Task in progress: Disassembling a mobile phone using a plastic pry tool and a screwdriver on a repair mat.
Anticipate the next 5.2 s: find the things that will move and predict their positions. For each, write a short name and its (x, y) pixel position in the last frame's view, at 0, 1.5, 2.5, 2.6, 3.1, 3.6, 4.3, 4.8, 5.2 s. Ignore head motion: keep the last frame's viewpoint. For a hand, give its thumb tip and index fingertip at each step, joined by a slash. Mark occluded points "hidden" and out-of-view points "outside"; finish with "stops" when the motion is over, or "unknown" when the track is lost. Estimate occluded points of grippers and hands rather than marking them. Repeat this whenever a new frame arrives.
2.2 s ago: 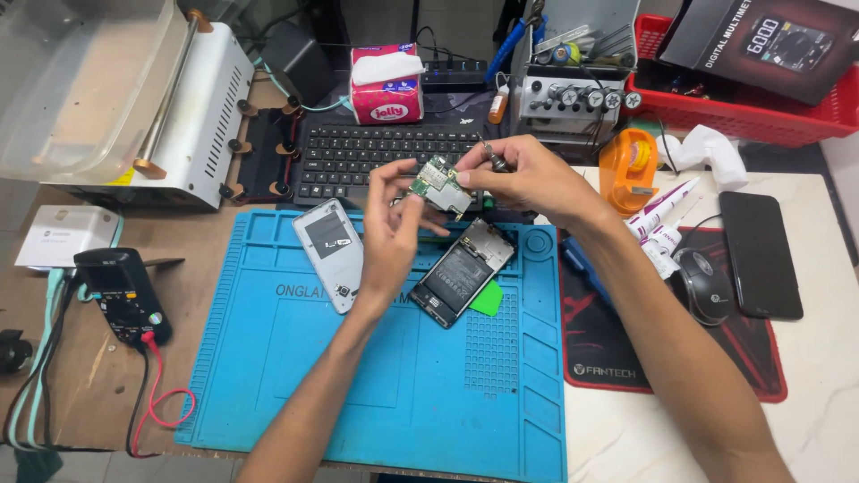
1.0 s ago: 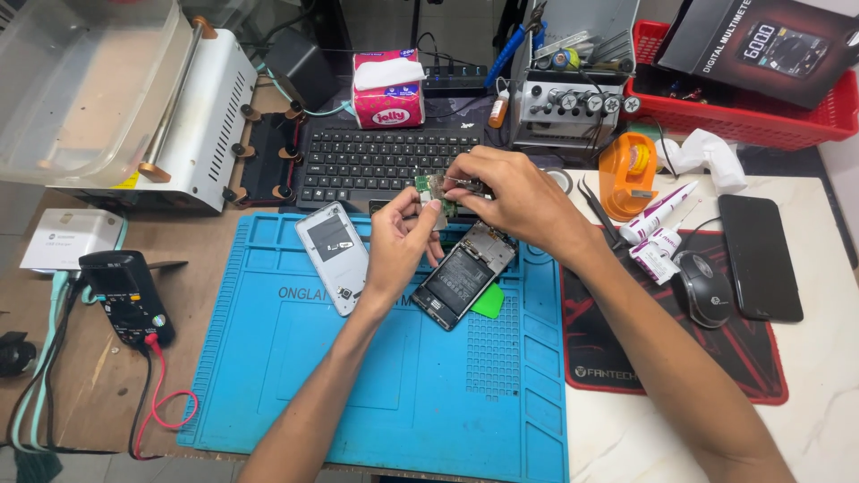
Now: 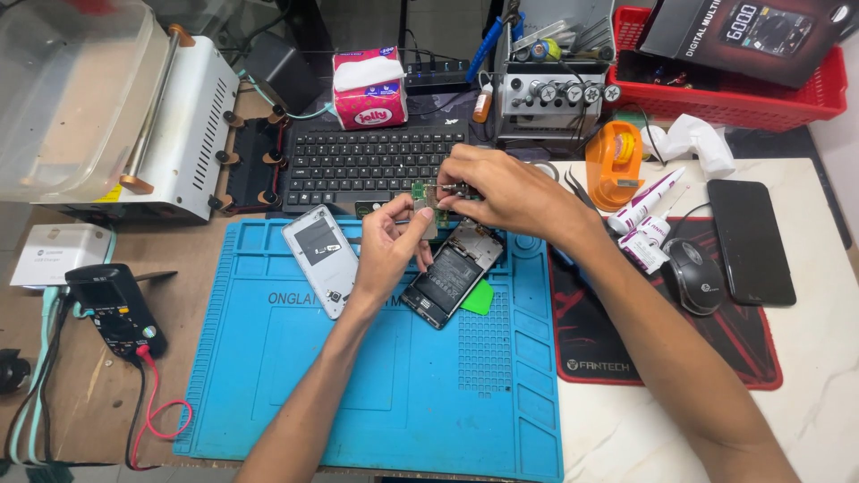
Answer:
green phone circuit board: (425, 201) (323, 173) (395, 204) (393, 210) (409, 178) (412, 179) (411, 181) (392, 181) (392, 182)
small metal screwdriver: (463, 192) (369, 277) (433, 181) (435, 183) (458, 165) (469, 152) (472, 148) (451, 162) (448, 185)
left hand: (430, 211)/(437, 216) (317, 168)/(330, 181) (394, 187)/(403, 210) (395, 187)/(404, 214) (396, 187)/(402, 179) (398, 193)/(403, 177) (407, 203)/(407, 158) (402, 188)/(397, 153) (401, 189)/(397, 151)
right hand: (448, 203)/(449, 195) (359, 289)/(357, 283) (416, 189)/(397, 175) (415, 189)/(405, 181) (437, 174)/(433, 170) (431, 165)/(425, 173) (432, 170)/(429, 165) (410, 181)/(407, 165) (417, 186)/(407, 190)

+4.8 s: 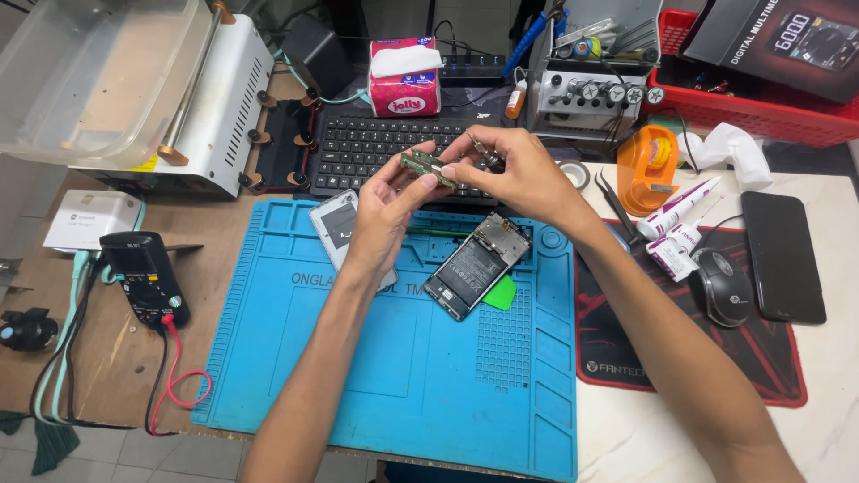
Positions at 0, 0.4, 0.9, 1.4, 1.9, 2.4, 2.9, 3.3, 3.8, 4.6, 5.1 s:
green phone circuit board: (427, 169) (428, 170) (434, 171) (430, 167) (429, 168) (431, 171) (367, 147) (328, 141) (358, 145) (456, 180) (448, 172)
small metal screwdriver: (487, 154) (485, 176) (483, 178) (467, 188) (468, 191) (496, 165) (452, 209) (392, 246) (425, 227) (517, 148) (511, 149)
larger metal shield plate: hidden hidden hidden hidden (453, 187) (464, 163) (419, 218) (371, 253) stops
left hand: (438, 177)/(433, 142) (436, 178)/(434, 140) (445, 184)/(435, 143) (443, 180)/(430, 148) (446, 182)/(432, 148) (448, 182)/(438, 146) (377, 158)/(370, 122) (329, 144)/(331, 119) (366, 153)/(361, 118) (459, 201)/(439, 141) (439, 181)/(423, 134)
right hand: (445, 170)/(443, 155) (455, 176)/(444, 179) (462, 182)/(452, 181) (459, 187)/(459, 186) (464, 192)/(462, 191) (485, 167)/(487, 166) (440, 222)/(444, 222) (386, 255)/(403, 252) (411, 236)/(415, 237) (476, 167)/(474, 164) (468, 175)/(456, 163)

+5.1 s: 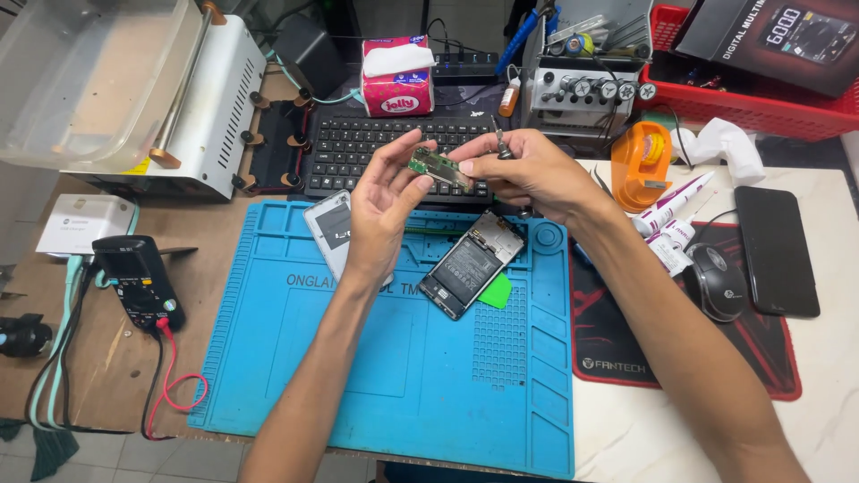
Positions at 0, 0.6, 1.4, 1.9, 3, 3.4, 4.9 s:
green phone circuit board: (440, 169) (432, 173) (431, 172) (432, 179) (350, 157) (377, 166) (431, 176)
small metal screwdriver: (503, 145) (481, 175) (466, 187) (459, 194) (385, 244) (431, 189) (466, 165)
smaller metal shield plate: hidden hidden hidden (445, 190) (373, 251) stops
left hand: (432, 179)/(415, 131) (431, 173)/(420, 138) (440, 182)/(422, 146) (442, 190)/(424, 152) (347, 154)/(343, 129) (373, 166)/(373, 136) (410, 182)/(400, 140)
right hand: (460, 171)/(449, 160) (451, 182)/(441, 183) (458, 193)/(458, 192) (454, 200)/(460, 196) (381, 254)/(396, 252) (398, 196)/(403, 185) (427, 201)/(419, 145)

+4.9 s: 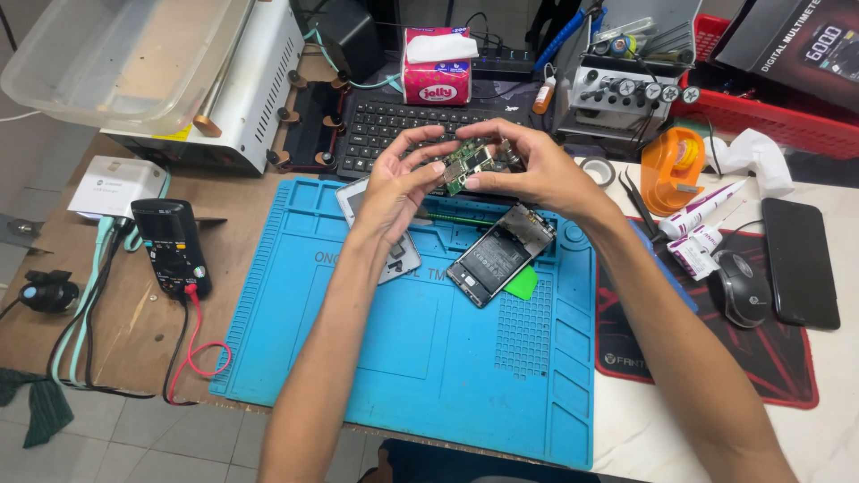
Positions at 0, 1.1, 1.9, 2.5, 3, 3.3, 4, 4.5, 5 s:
green phone circuit board: (470, 164) (453, 163) (379, 194) (376, 195) (371, 199) (376, 193) (376, 194) (377, 173) (381, 166)
small metal screwdriver: (509, 154) hidden hidden hidden hidden hidden (393, 175) (391, 179) (389, 183)
left hand: (447, 169)/(440, 127) (428, 158)/(443, 151) (355, 146)/(366, 146) (357, 151)/(369, 147) (361, 151)/(372, 147) (360, 152)/(370, 145) (358, 148)/(368, 145) (369, 136)/(374, 145) (363, 149)/(370, 142)
right hand: (467, 186)/(462, 132) (457, 189)/(447, 147) (384, 211)/(373, 184) (386, 203)/(380, 185) (383, 204)/(368, 187) (377, 209)/(370, 178) (375, 209)/(381, 181) (386, 174)/(372, 165) (387, 189)/(376, 157)

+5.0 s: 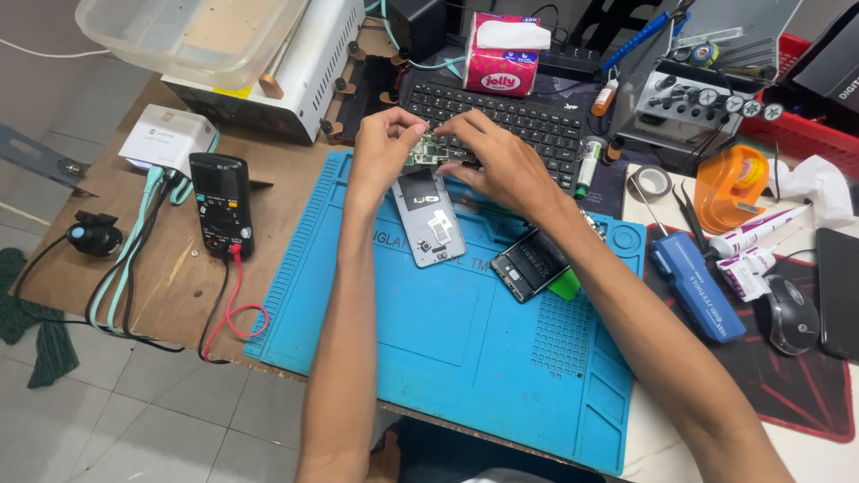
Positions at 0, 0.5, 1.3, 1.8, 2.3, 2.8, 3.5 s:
green phone circuit board: (429, 149) (414, 172) (413, 177) (414, 179) (403, 178) stops
small metal screwdriver: (444, 167) (442, 170) hidden hidden (564, 178) (601, 201) (640, 150)
opened phone body with battery: (545, 255) (545, 255) (545, 255) (545, 255) (545, 255) (550, 251) (559, 201)
left hand: (419, 129)/(427, 123) (399, 114)/(407, 115) (412, 122)/(416, 124) (415, 125)/(416, 126) (492, 141)/(491, 147) (542, 239)/(539, 215) (563, 196)/(556, 175)
right hand: (444, 172)/(439, 138) (438, 183)/(435, 164) (433, 188)/(436, 178) (436, 186)/(438, 172) (566, 191)/(556, 181) (596, 211)/(587, 209) (626, 163)/(629, 165)

